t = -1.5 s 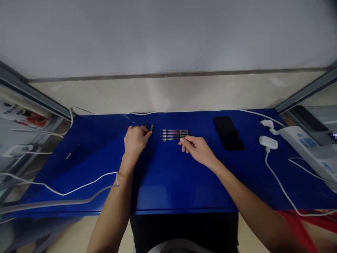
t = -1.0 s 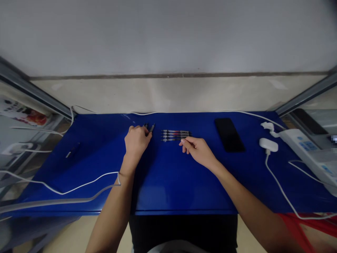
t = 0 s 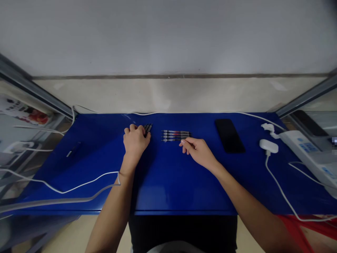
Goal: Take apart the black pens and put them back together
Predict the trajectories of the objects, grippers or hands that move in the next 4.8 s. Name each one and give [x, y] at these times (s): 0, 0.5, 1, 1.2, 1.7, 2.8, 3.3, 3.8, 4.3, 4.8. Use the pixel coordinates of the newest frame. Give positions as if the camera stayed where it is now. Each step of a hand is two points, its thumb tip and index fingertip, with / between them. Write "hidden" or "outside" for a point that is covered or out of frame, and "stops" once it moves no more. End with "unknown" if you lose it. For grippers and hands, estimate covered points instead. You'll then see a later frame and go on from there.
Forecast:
black gel pen: [148, 131] [149, 130] [149, 131] [149, 131] [150, 136] stops
left hand: [149, 133]/[144, 134] [149, 133]/[146, 134] [150, 133]/[145, 133] [150, 133]/[144, 133] [150, 131]/[144, 130] [150, 127]/[146, 126] [181, 145]/[180, 141] [179, 140]/[176, 141] stops
right hand: [182, 140]/[179, 148] [182, 141]/[180, 148] [183, 141]/[183, 147] [186, 140]/[185, 142] [188, 141]/[186, 141] [187, 142]/[186, 142] [185, 144]/[184, 145] [184, 143]/[179, 141] [184, 142]/[181, 143] [184, 142]/[183, 132]

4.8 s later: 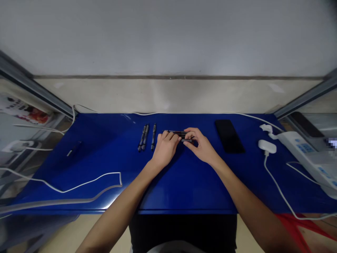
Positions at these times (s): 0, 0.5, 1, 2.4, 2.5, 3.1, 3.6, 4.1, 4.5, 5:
black gel pen: [182, 139] [182, 139] [182, 139] [174, 133] [175, 133] [179, 133] stops
left hand: [180, 138]/[178, 142] [181, 139]/[178, 143] [182, 141]/[182, 138] [172, 132]/[170, 134] [174, 133]/[171, 135] [176, 134]/[175, 135] stops
right hand: [185, 142]/[184, 132] [185, 142]/[182, 128] [186, 141]/[184, 138] [198, 133]/[198, 131] [198, 132]/[198, 130] [193, 133]/[192, 136] stops

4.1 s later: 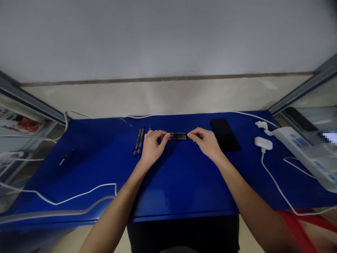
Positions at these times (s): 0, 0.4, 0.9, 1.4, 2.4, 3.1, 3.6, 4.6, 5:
black gel pen: [174, 134] [174, 134] [174, 134] [174, 134] [176, 134] [175, 134] [179, 137] [182, 143] [182, 143]
right hand: [188, 134]/[189, 137] [189, 133]/[189, 137] [189, 134]/[189, 136] [188, 134]/[188, 138] [192, 135]/[196, 134] [194, 131]/[193, 130] [185, 137]/[184, 137] [182, 139]/[184, 147] [184, 136]/[186, 150]

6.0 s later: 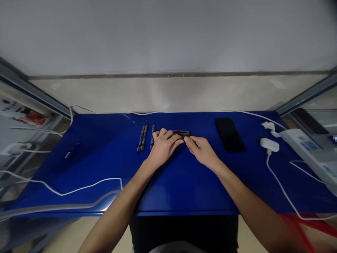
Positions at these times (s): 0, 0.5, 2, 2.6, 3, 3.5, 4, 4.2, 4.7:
black gel pen: [183, 139] [186, 135] [200, 145] [198, 144] [198, 141] [200, 142] [203, 145] stops
left hand: [183, 142]/[181, 140] [183, 140]/[185, 138] [193, 147]/[197, 158] [191, 144]/[197, 153] [196, 150]/[193, 150] [200, 154]/[190, 154] [188, 139]/[197, 153] [187, 139]/[197, 153] [183, 136]/[197, 153]
right hand: [185, 138]/[191, 149] [196, 130]/[194, 143] [219, 124]/[212, 142] [216, 125]/[215, 141] [214, 122]/[208, 137] [210, 125]/[209, 139] [215, 125]/[216, 139] stops

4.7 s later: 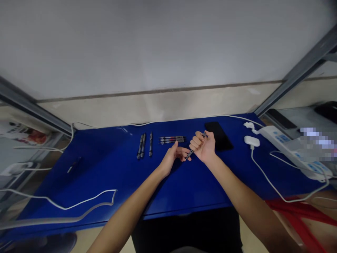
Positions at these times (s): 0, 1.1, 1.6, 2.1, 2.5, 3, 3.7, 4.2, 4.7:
black gel pen: [195, 148] [195, 147] [194, 148] [194, 148] [193, 147] [182, 134] [177, 134] [142, 141] [142, 142]
left hand: [177, 140]/[191, 154] [186, 145]/[191, 153] [188, 149]/[191, 156] [187, 147]/[189, 158] [188, 147]/[190, 157] [175, 139]/[175, 137] [178, 141]/[179, 140] [143, 141]/[142, 143] [146, 145]/[143, 147]
right hand: [204, 129]/[205, 140] [203, 130]/[204, 140] [203, 131]/[203, 140] [202, 131]/[202, 141] [204, 130]/[203, 141] [197, 127]/[190, 131] [173, 149]/[175, 155] stops

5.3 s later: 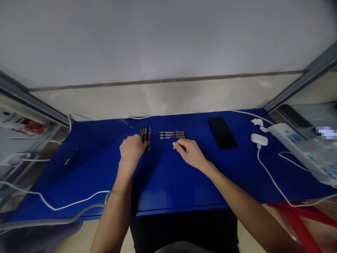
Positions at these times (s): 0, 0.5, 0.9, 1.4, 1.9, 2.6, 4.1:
black gel pen: [141, 135] [140, 135] [140, 135] [140, 134] [137, 141] stops
left hand: [146, 142]/[141, 144] [145, 142]/[138, 143] [145, 143]/[140, 144] [145, 137]/[140, 141] [176, 145]/[176, 140] [175, 140]/[173, 144] [174, 138]/[173, 143]
right hand: [174, 143]/[175, 151] [174, 144]/[175, 151] [175, 144]/[176, 151] [179, 142]/[177, 136] [181, 141]/[180, 141] [179, 143]/[174, 142] [180, 140]/[179, 126]

